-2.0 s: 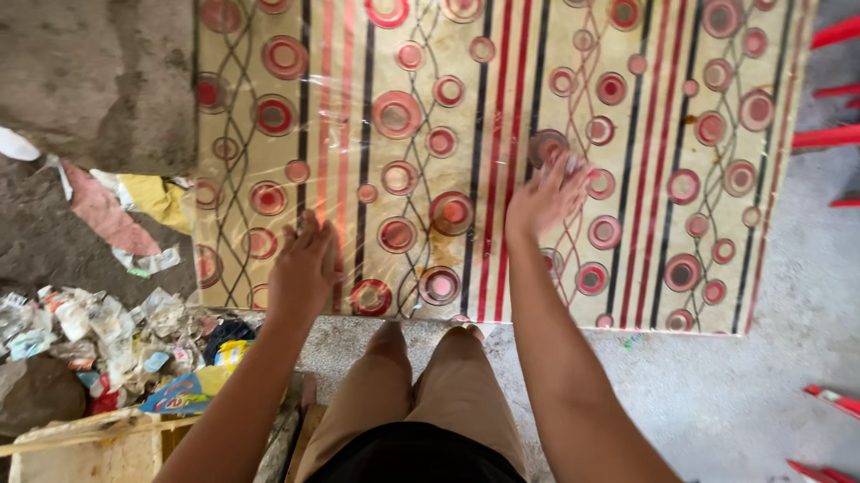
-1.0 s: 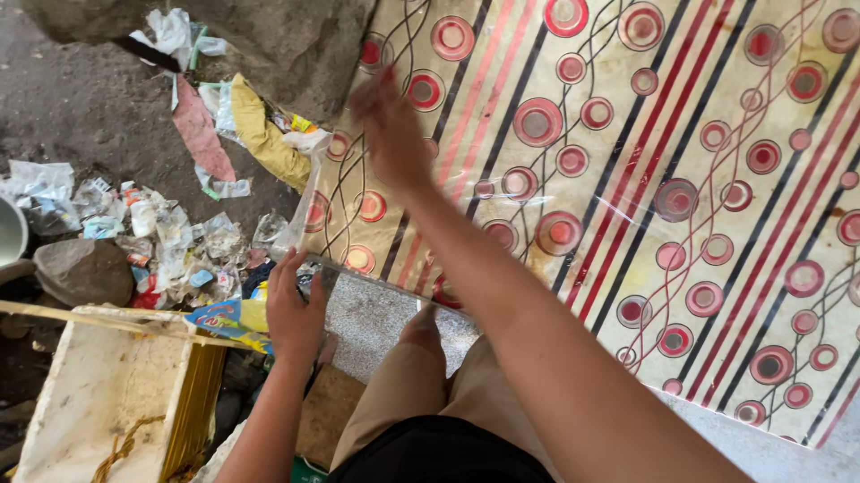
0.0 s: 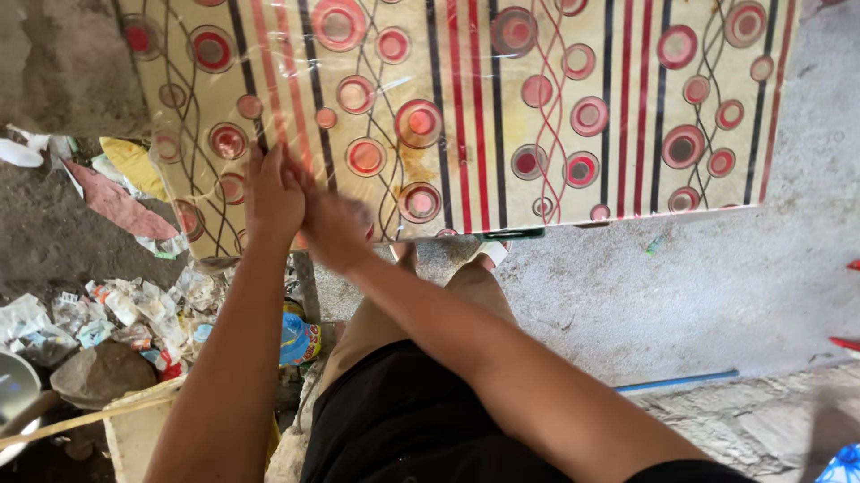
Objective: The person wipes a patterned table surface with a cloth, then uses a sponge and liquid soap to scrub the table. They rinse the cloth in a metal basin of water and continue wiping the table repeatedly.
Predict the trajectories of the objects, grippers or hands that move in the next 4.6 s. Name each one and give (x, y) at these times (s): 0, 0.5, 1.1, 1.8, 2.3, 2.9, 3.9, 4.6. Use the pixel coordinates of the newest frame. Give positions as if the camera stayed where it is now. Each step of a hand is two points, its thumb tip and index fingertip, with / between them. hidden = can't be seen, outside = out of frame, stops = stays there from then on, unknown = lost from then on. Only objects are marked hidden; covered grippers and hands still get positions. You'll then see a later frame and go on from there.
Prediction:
red and white striped cloth: (312, 199) (635, 177) (590, 146) (727, 296) (737, 385) outside outside outside
round gray basin: hidden hidden hidden hidden outside outside outside (831, 436)
left hand: (289, 171)/(276, 139) (289, 187)/(261, 146) (504, 200)/(521, 166) (686, 270)/(690, 245) (783, 386)/(767, 376) outside outside outside
right hand: (306, 214)/(290, 200) (600, 215)/(614, 171) (588, 185)/(581, 158) (763, 302)/(749, 278) (789, 416)/(771, 384) outside outside (774, 480)/(773, 465)

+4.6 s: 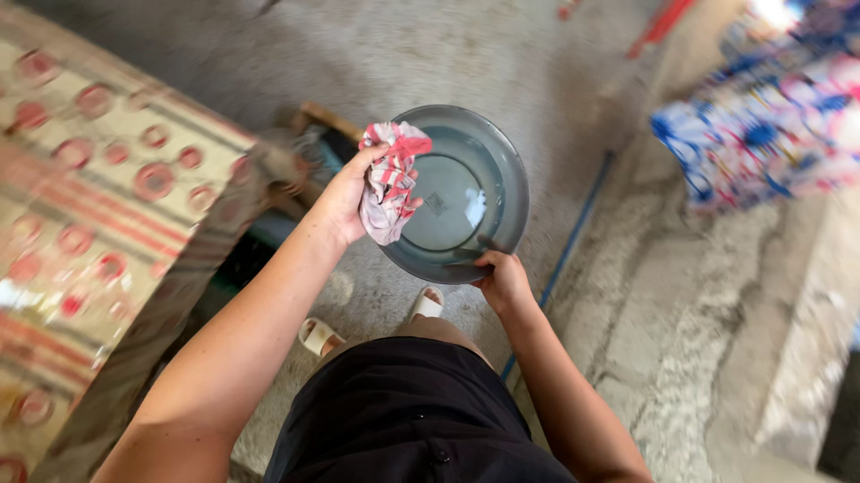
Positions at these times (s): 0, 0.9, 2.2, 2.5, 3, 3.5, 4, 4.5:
red and white striped cloth: (390, 181) (89, 296) (84, 244) (87, 252) (78, 267) (91, 255) (121, 253) (88, 262)
round gray basin: (445, 195) (121, 261) (80, 252) stops
left hand: (383, 144)/(404, 153) (40, 284)/(68, 269) (99, 270)/(48, 261) (120, 261)/(69, 253) (50, 272)/(77, 252) (80, 258)/(103, 249) (98, 266)/(105, 277) (92, 259)/(126, 254)
right hand: (482, 259)/(477, 249) (209, 266)/(206, 264) (84, 234)/(58, 209) (112, 234)/(87, 232) (26, 268)/(37, 258) (39, 254)/(68, 250) (84, 235)/(80, 230) outside/(16, 264)

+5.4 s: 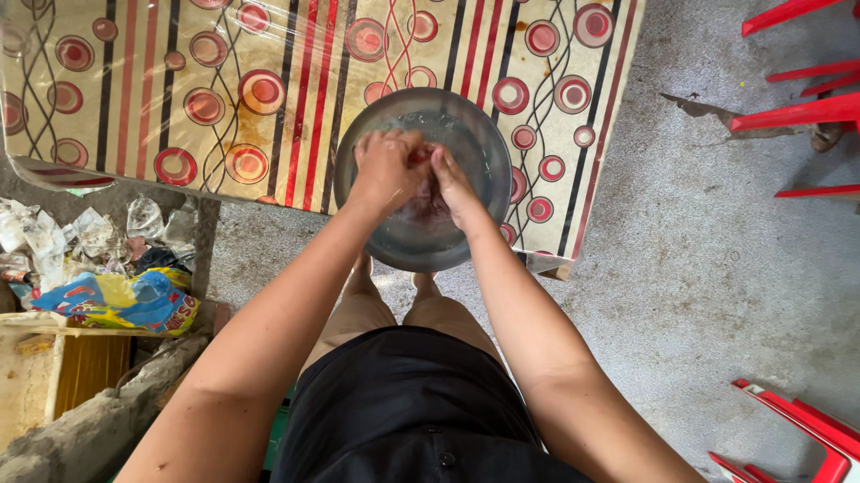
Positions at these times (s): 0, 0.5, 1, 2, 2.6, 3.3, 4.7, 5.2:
red and white striped cloth: (422, 185) (418, 176) (415, 178) (399, 196) (418, 172) (414, 181) (424, 167) (422, 170)
left hand: (430, 162)/(421, 152) (381, 128)/(375, 130) (407, 156)/(417, 173) (416, 137)/(419, 159) (412, 159)/(401, 142) (438, 213)/(419, 186) (418, 190)/(423, 151) (417, 169)/(422, 150)
right hand: (436, 152)/(422, 145) (449, 172)/(455, 131) (414, 154)/(413, 165) (361, 188)/(386, 190) (426, 148)/(446, 144) (425, 187)/(433, 168) (434, 177)/(434, 151) (427, 169)/(450, 143)

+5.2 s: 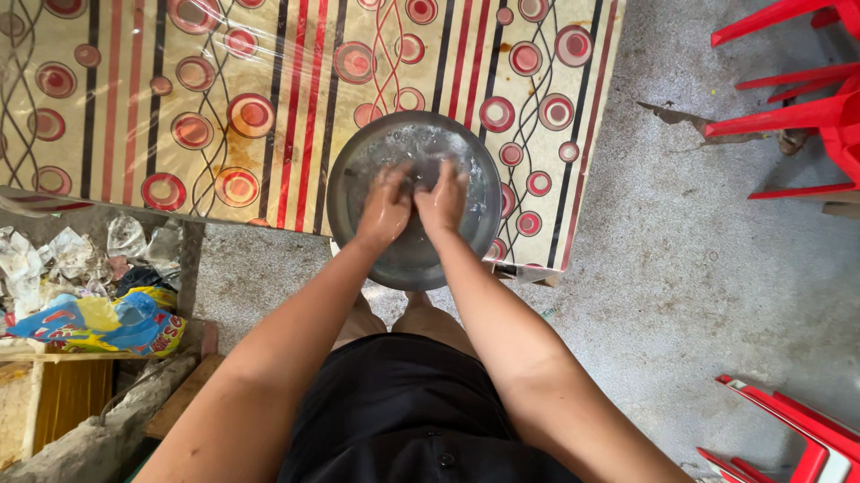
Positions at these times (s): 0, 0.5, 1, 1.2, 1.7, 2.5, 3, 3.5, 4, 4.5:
red and white striped cloth: (414, 188) (381, 213) (416, 192) (408, 186) (387, 200) (403, 196) (387, 215) (405, 191) (410, 195) (430, 170)
left hand: (409, 188)/(413, 169) (402, 165)/(410, 148) (407, 170)/(402, 176) (400, 176)/(385, 174) (397, 156)/(417, 162) (397, 163)/(403, 173) (413, 163)/(427, 171) (396, 179)/(394, 183) (420, 231)/(396, 184) (442, 205)/(435, 189)
right hand: (418, 187)/(440, 161) (349, 212)/(371, 202) (430, 163)/(442, 173) (412, 174)/(436, 165) (352, 211)/(383, 199) (407, 173)/(431, 165) (344, 220)/(384, 224) (416, 167)/(425, 173) (414, 179)/(430, 161) (418, 162)/(411, 128)

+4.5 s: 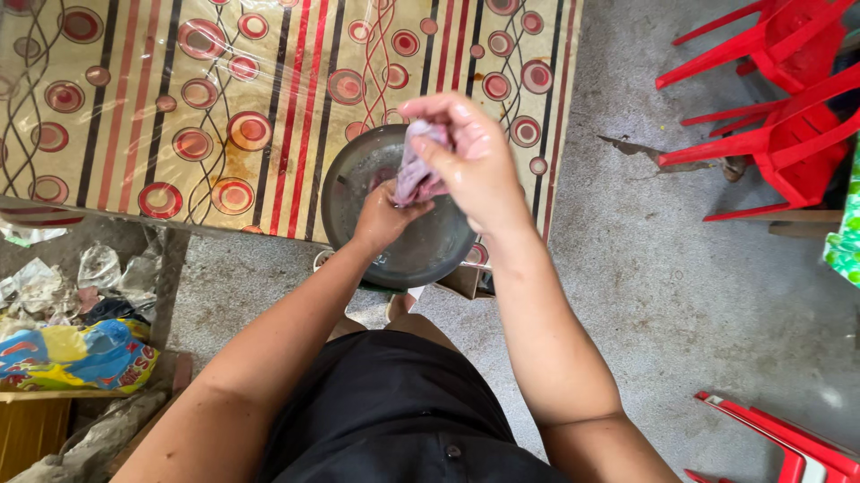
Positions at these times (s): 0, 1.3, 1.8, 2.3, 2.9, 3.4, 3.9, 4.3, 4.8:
red and white striped cloth: (419, 164) (400, 174) (416, 208) (409, 204) (403, 180) (403, 207) (393, 205) (413, 201) (400, 199)
left hand: (429, 205)/(421, 192) (367, 145)/(394, 154) (443, 170)/(455, 162) (440, 150)/(423, 182) (417, 153)/(409, 181) (384, 179)/(382, 181) (374, 153)/(387, 168) (441, 158)/(450, 156) (422, 140)/(412, 179)
right hand: (412, 140)/(407, 109) (412, 205)/(416, 166) (441, 198)/(398, 191) (383, 216)/(387, 214) (385, 211)/(393, 195) (411, 199)/(426, 195) (385, 208)/(404, 200) (395, 209)/(385, 208) (379, 215)/(384, 215)

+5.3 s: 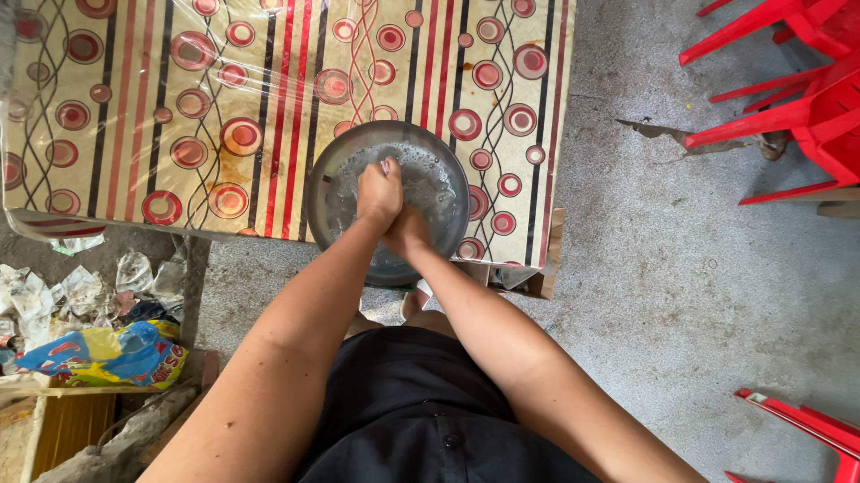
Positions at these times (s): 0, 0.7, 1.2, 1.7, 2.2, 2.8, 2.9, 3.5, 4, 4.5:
red and white striped cloth: (391, 195) (395, 206) (398, 234) (440, 289) (545, 327) (746, 342) (769, 327) outside outside outside
round gray basin: (387, 203) (387, 203) (387, 198) (392, 191) (420, 217) (598, 246) (630, 237) (810, 106) outside outside
left hand: (391, 157)/(389, 179) (374, 152)/(403, 185) (327, 228)/(303, 227) (372, 254)/(369, 239) (399, 279)/(399, 261) (574, 304)/(564, 281) (600, 294)/(589, 272) (770, 155)/(752, 136) (835, 0)/outside outside
right hand: (373, 225)/(386, 218) (380, 231)/(402, 197) (404, 243)/(402, 212) (472, 288)/(452, 268) (573, 332)/(563, 304) (774, 343)/(754, 312) (798, 326)/(783, 296) outside outside outside

